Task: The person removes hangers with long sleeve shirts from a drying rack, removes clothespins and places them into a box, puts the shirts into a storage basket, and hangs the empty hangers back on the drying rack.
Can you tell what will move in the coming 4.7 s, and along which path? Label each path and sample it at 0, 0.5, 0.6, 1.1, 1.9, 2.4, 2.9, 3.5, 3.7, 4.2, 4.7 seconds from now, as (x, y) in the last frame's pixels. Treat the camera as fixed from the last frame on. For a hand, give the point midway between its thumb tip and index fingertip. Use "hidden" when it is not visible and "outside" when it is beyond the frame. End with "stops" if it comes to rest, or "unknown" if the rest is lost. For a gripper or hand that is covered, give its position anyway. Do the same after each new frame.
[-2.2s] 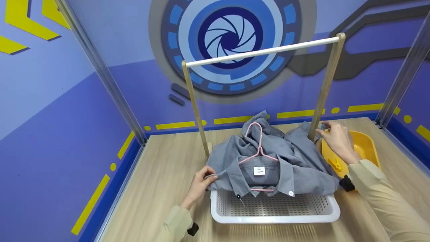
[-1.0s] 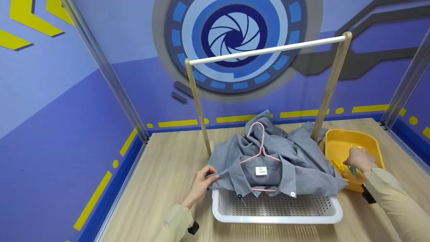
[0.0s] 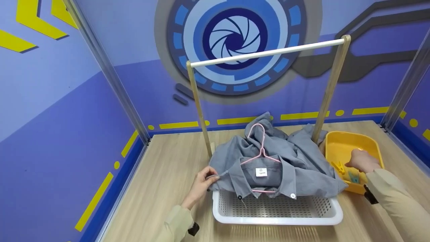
grey long sleeve shirt: (275, 164) (276, 164) (276, 164) (276, 164) (275, 164) (272, 159) stops
pink hanger: (261, 157) (261, 157) (261, 157) (261, 157) (261, 157) (262, 151) (264, 147) (263, 146) (262, 148) (260, 147) (258, 147)
left hand: (220, 178) (220, 178) (220, 178) (220, 178) (220, 177) (220, 174) (213, 170) (223, 169) (227, 166) (240, 153) (245, 156)
right hand: (350, 168) (330, 147) (327, 147) (307, 156) (302, 177) (304, 168) (306, 164) (305, 163) (303, 164) stops

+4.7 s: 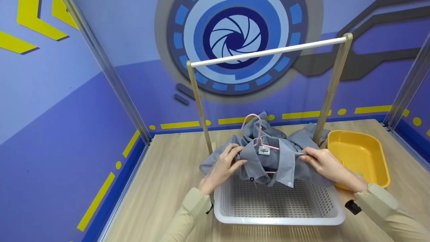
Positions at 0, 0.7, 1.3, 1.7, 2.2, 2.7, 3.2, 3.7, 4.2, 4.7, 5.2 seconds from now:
pink hanger: (259, 147) (253, 145) (250, 143) (250, 143) (248, 138) (245, 140) (246, 139) (242, 137) (239, 138) stops
left hand: (246, 156) (236, 155) (233, 153) (232, 152) (232, 149) (235, 148) (241, 145) (236, 142) (233, 143) stops
right hand: (303, 161) (303, 161) (311, 161) (315, 162) (316, 157) (314, 158) (314, 159) (322, 159) (323, 162) (318, 159) (316, 157)

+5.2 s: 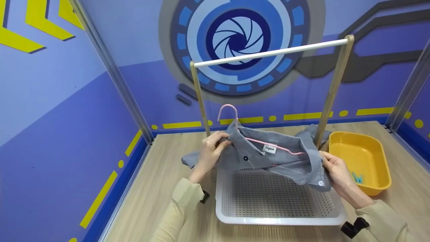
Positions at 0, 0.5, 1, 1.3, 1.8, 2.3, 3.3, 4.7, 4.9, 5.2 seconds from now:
right hand: (317, 157) (331, 145) (323, 145) (312, 149) (306, 150) (312, 150) (313, 155) unknown

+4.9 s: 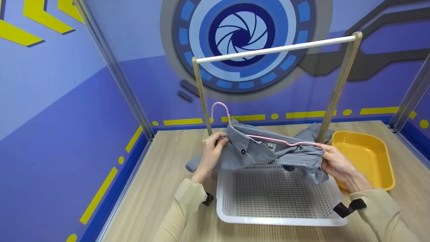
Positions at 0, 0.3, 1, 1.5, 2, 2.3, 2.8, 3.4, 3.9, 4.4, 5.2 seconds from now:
grey long sleeve shirt: (264, 153) (264, 152) (265, 157) (265, 159) (265, 160) stops
pink hanger: (234, 134) (236, 134) (238, 135) (239, 136) (241, 138) (242, 139) (247, 140) (250, 142) (251, 142) (253, 142) (271, 140)
left hand: (231, 140) (233, 141) (235, 143) (235, 144) (236, 146) (237, 146) (242, 147) (245, 148) (246, 149) (247, 149) (233, 142)

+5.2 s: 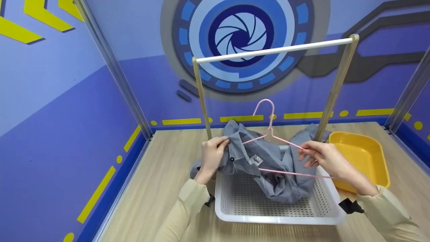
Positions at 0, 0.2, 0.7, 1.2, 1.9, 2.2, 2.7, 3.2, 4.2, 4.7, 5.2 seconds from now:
grey long sleeve shirt: (263, 162) (263, 162) (264, 162) (263, 163) (265, 162) (267, 161) (268, 161) (274, 167) (264, 164) stops
pink hanger: (269, 139) (275, 138) (284, 133) (295, 121) (306, 109) (310, 107) (313, 105) (311, 107) (312, 111) (311, 111) (309, 111)
left hand: (232, 141) (229, 141) (222, 139) (215, 139) (226, 133) (238, 130) (261, 135) (281, 151) (281, 190) (282, 188) (268, 162)
right hand: (302, 155) (308, 154) (318, 149) (326, 143) (332, 136) (333, 135) (335, 135) (332, 137) stops

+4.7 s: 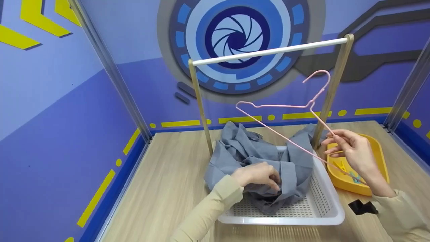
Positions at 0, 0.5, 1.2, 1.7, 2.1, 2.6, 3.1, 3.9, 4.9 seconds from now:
pink hanger: (308, 111) (306, 111) (308, 112) (307, 111) (307, 111) (307, 112) (307, 112) (317, 94) (327, 73)
left hand: (280, 189) (266, 163) (225, 120) (203, 106) (199, 97) (201, 95) stops
right hand: (331, 138) (330, 138) (332, 138) (331, 138) (331, 137) (332, 138) (333, 138) (343, 121) (349, 98)

